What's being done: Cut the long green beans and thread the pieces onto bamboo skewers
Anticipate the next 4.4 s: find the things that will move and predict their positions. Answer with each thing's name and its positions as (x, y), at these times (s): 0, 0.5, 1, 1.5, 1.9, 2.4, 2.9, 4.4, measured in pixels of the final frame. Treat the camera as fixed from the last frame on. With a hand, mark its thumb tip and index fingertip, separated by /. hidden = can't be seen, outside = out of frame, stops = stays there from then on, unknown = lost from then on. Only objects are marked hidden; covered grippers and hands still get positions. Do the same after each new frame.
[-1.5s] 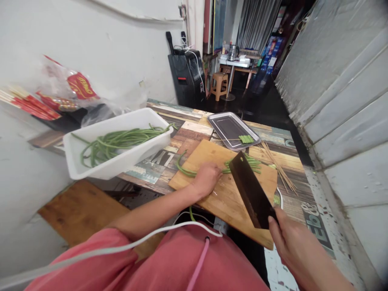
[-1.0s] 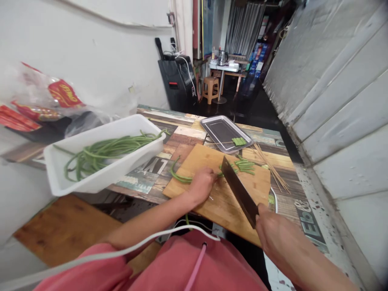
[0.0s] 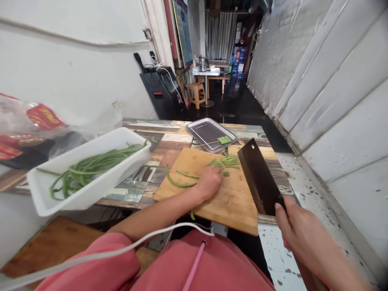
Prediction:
cleaver with dark blade: (263, 179) (235, 191) (230, 188) (224, 188) (227, 184) (262, 182) (241, 194) (255, 181)
handful of long green beans: (193, 180) (182, 182) (181, 183) (180, 185) (182, 190) (200, 180) (209, 176) (215, 171)
left hand: (224, 178)/(222, 177) (209, 181)/(207, 180) (209, 180)/(208, 183) (209, 180)/(208, 184) (214, 192)/(213, 194) (231, 181)/(227, 179) (213, 186)/(212, 181) (228, 189)/(224, 186)
right hand: (277, 204)/(276, 209) (252, 212)/(251, 219) (248, 203)/(247, 210) (244, 209)/(243, 215) (245, 197)/(244, 203) (275, 208)/(276, 208) (258, 215)/(257, 218) (271, 208)/(272, 212)

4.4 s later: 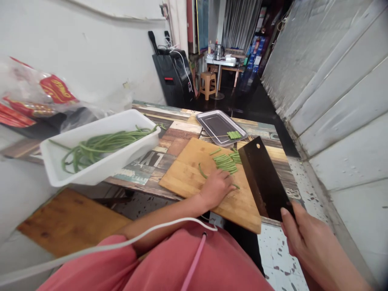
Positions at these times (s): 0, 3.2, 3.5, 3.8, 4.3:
cleaver with dark blade: (267, 181) (264, 193) (255, 203) (252, 203) (248, 204)
left hand: (235, 186)/(231, 182) (228, 181)/(227, 180) (227, 184)/(226, 179) (224, 182)/(223, 184) (223, 181)/(222, 185)
right hand: (283, 211)/(281, 214) (283, 222)/(279, 224) (281, 233)/(274, 234) (279, 232)/(271, 236) (274, 232)/(267, 236)

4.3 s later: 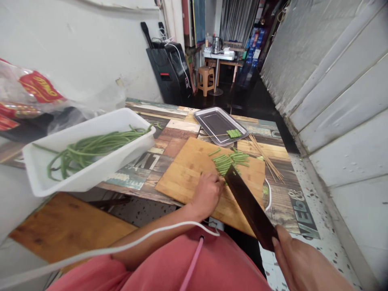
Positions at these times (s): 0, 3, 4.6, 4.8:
cleaver with dark blade: (251, 209) (263, 225) (300, 171) (281, 142)
handful of long green beans: (222, 166) (226, 168) (230, 170) (230, 170)
left hand: (224, 184)/(222, 188) (228, 188)/(228, 190) (203, 146)/(202, 144) (219, 161)/(222, 153)
right hand: (279, 241)/(272, 245) (289, 257)/(284, 263) (308, 204)/(308, 183) (292, 169)/(289, 154)

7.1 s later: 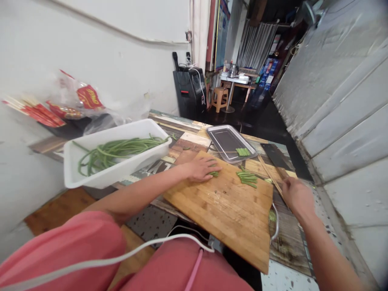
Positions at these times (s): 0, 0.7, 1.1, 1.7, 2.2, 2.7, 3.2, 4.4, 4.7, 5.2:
single bamboo skewer: (271, 177) (243, 201) (242, 197) (232, 196) (214, 184) (265, 195) (232, 189) (258, 161) stops
left hand: (212, 178)/(222, 170) (209, 183)/(212, 182) (209, 191)/(210, 187) (209, 188)/(211, 186) (208, 190)/(209, 189) (210, 191)/(213, 185) (208, 190)/(211, 187) stops
right hand: (284, 182)/(282, 184) (253, 220)/(251, 214) (252, 212)/(251, 209) (237, 209)/(235, 207) (218, 192)/(219, 196) (270, 212)/(273, 207) (236, 198)/(234, 199) (261, 166)/(259, 169) (263, 167)/(260, 170) (265, 168)/(262, 170)

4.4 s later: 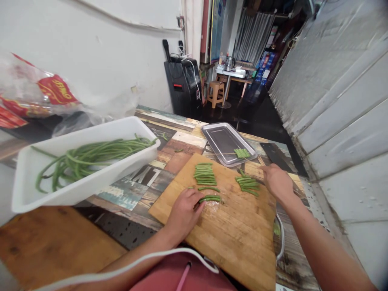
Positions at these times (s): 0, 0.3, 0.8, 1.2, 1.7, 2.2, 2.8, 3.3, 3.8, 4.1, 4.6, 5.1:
single bamboo skewer: (259, 164) (260, 164) (262, 164) (263, 167) (214, 187) (212, 188) (212, 182) (213, 186) (214, 187) (211, 185) (212, 186) (213, 190)
left hand: (203, 201)/(207, 198) (204, 201)/(206, 198) (204, 201)/(206, 198) (204, 201)/(206, 198) (202, 194)/(204, 190) (199, 195)/(204, 195) (199, 185)/(201, 185) (200, 188)/(203, 189) (199, 188)/(201, 192) (199, 185)/(202, 186) (200, 190)/(201, 195) (199, 192)/(199, 198)
right hand: (263, 170)/(260, 173) (266, 171)/(262, 174) (268, 172)/(264, 174) (271, 170)/(266, 173) (222, 190)/(218, 189) (221, 192)/(216, 193) (219, 183)/(219, 185) (220, 188)/(219, 190) (221, 187)/(219, 188) (216, 185)/(214, 186) (219, 188)/(215, 189) (218, 201)/(215, 203)

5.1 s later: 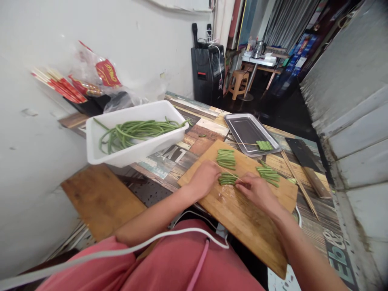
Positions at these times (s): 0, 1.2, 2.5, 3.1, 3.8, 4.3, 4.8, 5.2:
single bamboo skewer: (234, 175) (233, 172) (232, 164) (234, 165) (231, 172) (234, 169) (232, 161) (234, 163)
left hand: (221, 174)/(220, 179) (219, 170)/(220, 175) (220, 164)/(221, 167) (222, 164)/(221, 166) (219, 165)/(219, 169) (219, 166)/(219, 169) (221, 166)/(220, 167) (221, 170)/(219, 172)
right hand: (238, 185)/(235, 187) (238, 178)/(233, 179) (237, 166)/(236, 167) (240, 166)/(237, 167) (238, 182)/(234, 184) (239, 177)/(234, 179) (237, 166)/(235, 164) (240, 167)/(236, 169)

